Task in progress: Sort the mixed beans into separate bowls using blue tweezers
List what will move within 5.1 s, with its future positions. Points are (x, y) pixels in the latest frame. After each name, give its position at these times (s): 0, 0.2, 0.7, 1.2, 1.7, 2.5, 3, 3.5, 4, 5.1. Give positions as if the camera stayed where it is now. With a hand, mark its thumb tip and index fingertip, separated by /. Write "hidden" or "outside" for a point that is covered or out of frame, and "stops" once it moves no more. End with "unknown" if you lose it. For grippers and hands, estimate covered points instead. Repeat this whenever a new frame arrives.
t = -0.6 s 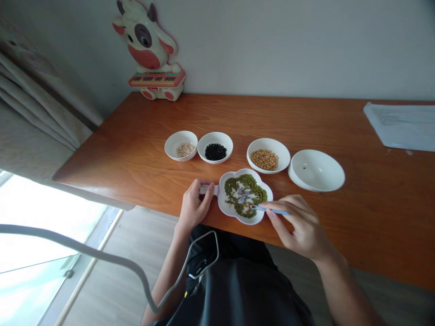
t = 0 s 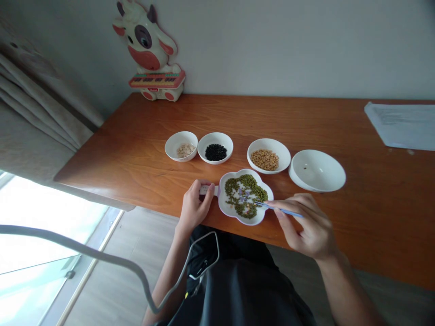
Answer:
blue tweezers: (277, 208) (295, 194) (268, 209) (267, 209) (303, 178) (249, 212) (251, 212) (273, 210) (298, 197) (271, 219)
right hand: (278, 210)/(270, 204) (287, 199)/(281, 191) (268, 213)/(259, 208) (268, 212)/(258, 207) (293, 183)/(287, 170) (250, 215)/(241, 210) (251, 215)/(242, 209) (270, 210)/(264, 203) (291, 200)/(288, 189) (272, 220)/(264, 216)

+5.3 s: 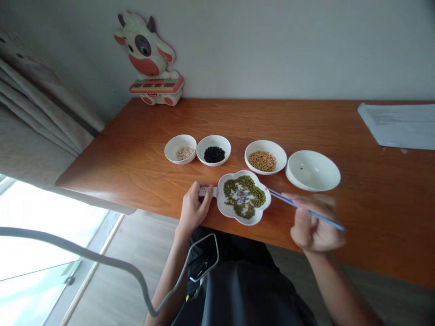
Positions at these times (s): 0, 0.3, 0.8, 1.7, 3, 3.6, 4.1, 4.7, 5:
blue tweezers: (304, 209) (312, 178) (289, 211) (265, 216) (278, 206) (269, 208) (268, 206) (275, 206) (269, 205)
right hand: (294, 208)/(290, 200) (303, 182)/(300, 170) (284, 212)/(279, 204) (267, 218)/(259, 213) (278, 209)/(271, 201) (271, 211)/(262, 203) (270, 209)/(261, 202) (276, 209)/(268, 201) (271, 209)/(263, 202)

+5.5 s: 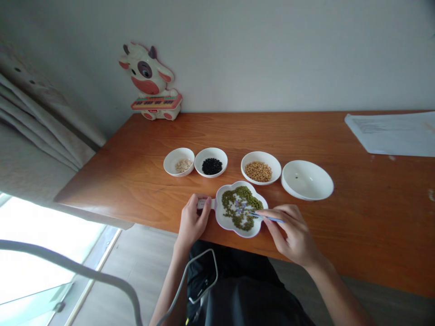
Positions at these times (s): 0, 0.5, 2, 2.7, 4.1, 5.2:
blue tweezers: (264, 216) (281, 212) (269, 151) (275, 147) (334, 144) (284, 156)
white bowl of yellow soybeans: (261, 168) (261, 168) (263, 168) (262, 167) (304, 149) (286, 170)
nearly empty white bowl: (307, 180) (307, 180) (307, 180) (307, 180) (307, 180) (271, 169)
right hand: (267, 220)/(259, 214) (279, 212)/(272, 205) (266, 145)/(271, 155) (267, 152)/(269, 156) (316, 147)/(328, 142) (274, 156)/(282, 158)

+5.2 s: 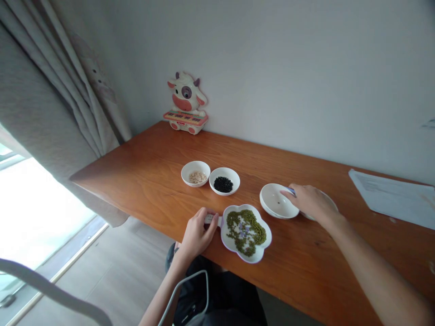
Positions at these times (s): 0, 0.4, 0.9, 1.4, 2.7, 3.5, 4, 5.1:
blue tweezers: (292, 192) (292, 198) (288, 195) (284, 195) (294, 243) (271, 242) (271, 239) (304, 238)
flower-shaped dish of green beans: (245, 232) (246, 233) (245, 234) (243, 235) (243, 241) (245, 246) stops
nearly empty white bowl: (279, 201) (274, 203) (270, 202) (274, 210) stops
right hand: (283, 190)/(290, 194) (281, 196)/(288, 206) (277, 196)/(285, 203) (273, 197)/(282, 201) (294, 250)/(285, 242) (269, 240)/(263, 237) (269, 238)/(264, 236) (299, 234)/(292, 227)

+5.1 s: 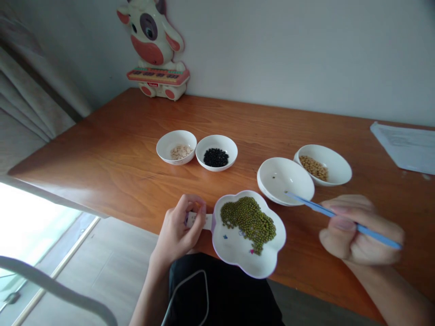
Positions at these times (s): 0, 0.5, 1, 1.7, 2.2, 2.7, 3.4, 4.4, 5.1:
blue tweezers: (340, 218) (308, 227) (282, 223) (280, 220) (279, 222) (281, 220) (278, 219) (276, 216) (274, 215)
right hand: (327, 212)/(322, 205) (297, 224)/(292, 224) (280, 221)/(271, 219) (278, 220)/(272, 216) (276, 221)/(270, 218) (277, 219)/(272, 217) (275, 218)/(268, 216) (272, 214)/(266, 212) (270, 213)/(265, 212)

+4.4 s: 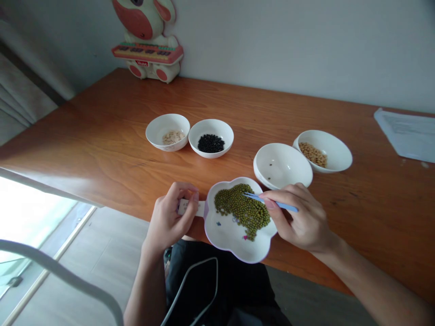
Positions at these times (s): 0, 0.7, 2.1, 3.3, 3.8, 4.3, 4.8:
blue tweezers: (271, 202) (269, 201) (268, 201) (265, 200) (265, 201) (316, 187) (307, 186)
right hand: (267, 200)/(261, 198) (266, 199)/(260, 198) (264, 201)/(260, 199) (263, 199)/(258, 198) (261, 199)/(257, 197) (310, 188)/(301, 179) (300, 186)/(294, 180)

